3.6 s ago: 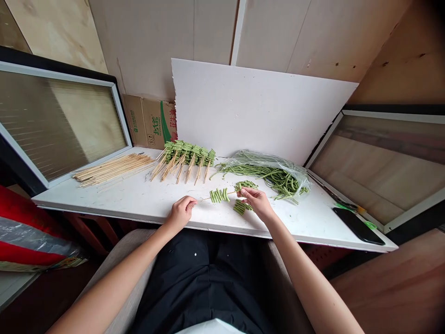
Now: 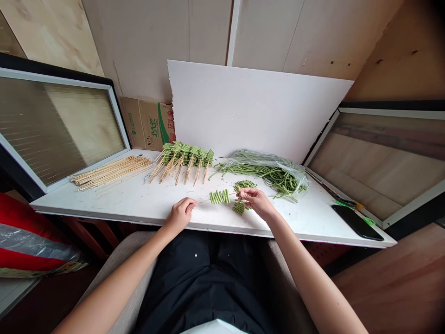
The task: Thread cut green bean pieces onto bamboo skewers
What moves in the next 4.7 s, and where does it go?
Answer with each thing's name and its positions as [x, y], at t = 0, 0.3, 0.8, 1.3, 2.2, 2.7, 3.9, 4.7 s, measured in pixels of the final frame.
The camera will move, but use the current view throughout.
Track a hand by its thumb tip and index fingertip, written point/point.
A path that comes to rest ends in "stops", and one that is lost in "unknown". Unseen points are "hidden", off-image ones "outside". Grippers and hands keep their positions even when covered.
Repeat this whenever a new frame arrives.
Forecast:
cut green bean piece: [240, 193] [238, 194] [238, 193] [237, 193] [228, 197] stops
right hand: [239, 193]/[239, 193] [239, 193]/[237, 196] [239, 192]/[238, 197] [238, 192]/[236, 194] [228, 196]/[228, 201] [247, 197]/[245, 198] [240, 190]/[236, 192] [238, 191]/[234, 192]

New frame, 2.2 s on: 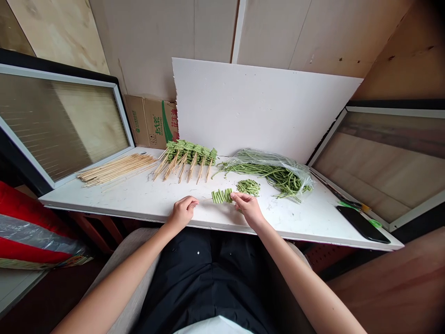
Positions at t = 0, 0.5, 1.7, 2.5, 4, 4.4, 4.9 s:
cut green bean piece: hidden hidden hidden hidden hidden [250, 205] [248, 196]
right hand: [231, 195]/[231, 199] [250, 197]/[248, 197] [244, 190]/[239, 191] [242, 190]/[238, 191] [240, 192]/[238, 191] [248, 207]/[254, 207] [245, 195]/[245, 196]

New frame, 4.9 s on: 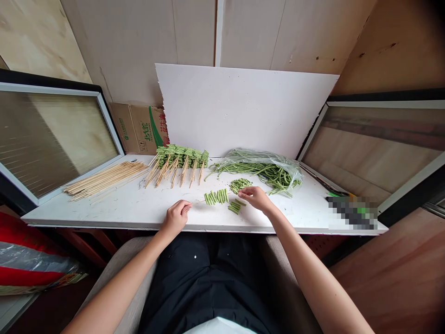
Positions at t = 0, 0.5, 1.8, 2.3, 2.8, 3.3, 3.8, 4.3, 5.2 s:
cut green bean piece: [239, 195] [230, 193] stops
right hand: [236, 194]/[237, 195] [233, 193]/[230, 193] [234, 194]/[232, 195] [234, 193]/[231, 194] [232, 194]/[231, 196] [232, 191]/[230, 193] stops

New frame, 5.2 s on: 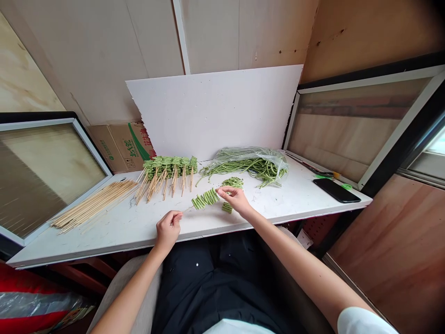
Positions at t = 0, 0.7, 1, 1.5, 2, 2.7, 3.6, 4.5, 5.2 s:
bamboo skewer with green bean pieces: [203, 199] [204, 198] [204, 197] [205, 200] [206, 200] [206, 200] [204, 202] [204, 200] [210, 193]
cut green bean piece: hidden [233, 199] [223, 190] [221, 191] [220, 191] [220, 192] [217, 195] [217, 193] [223, 185]
right hand: [218, 191]/[217, 193] [233, 201]/[234, 200] [224, 191]/[222, 190] [224, 193]/[221, 190] [223, 195]/[220, 193] [222, 195]/[220, 193] [218, 197]/[219, 196] [217, 195]/[218, 195] [222, 192]/[223, 182]

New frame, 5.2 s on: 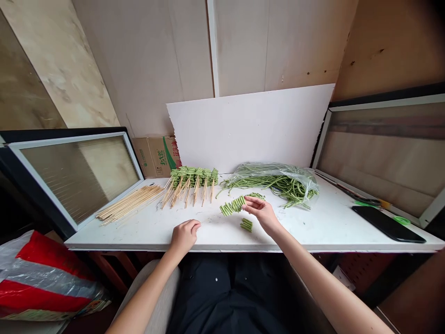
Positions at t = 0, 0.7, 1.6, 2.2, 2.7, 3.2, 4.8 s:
bamboo skewer with green bean pieces: [232, 207] [217, 198] [173, 170] [176, 173] [175, 173] [175, 173] hidden
cut green bean piece: [243, 200] [230, 193] hidden hidden hidden hidden hidden
left hand: [197, 225]/[200, 227] [186, 222]/[191, 222] [162, 183]/[158, 180] [167, 182]/[162, 178] unknown
right hand: [244, 207]/[244, 198] [245, 203]/[245, 195] [245, 204]/[244, 207] [246, 205]/[244, 207] [245, 205]/[244, 208] [253, 197]/[252, 202] unknown

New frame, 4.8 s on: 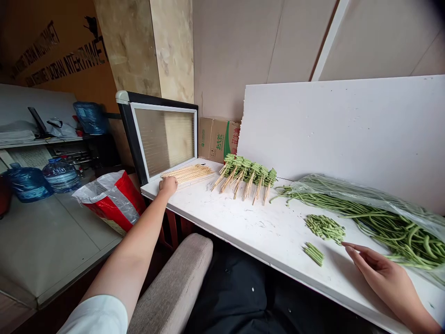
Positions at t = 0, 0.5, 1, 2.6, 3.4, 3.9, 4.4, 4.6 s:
bare bamboo skewer: hidden hidden [186, 172] [192, 162] [275, 226] [268, 226] [268, 226] [274, 228]
cut green bean piece: hidden hidden hidden hidden [315, 250] [324, 243] [326, 238] [330, 239]
left hand: [177, 185]/[177, 187] [183, 185]/[182, 185] [181, 184]/[181, 182] [185, 178]/[184, 179] [261, 250]/[256, 250] [258, 250]/[253, 254] [259, 254]/[250, 266] [257, 256]/[262, 258]

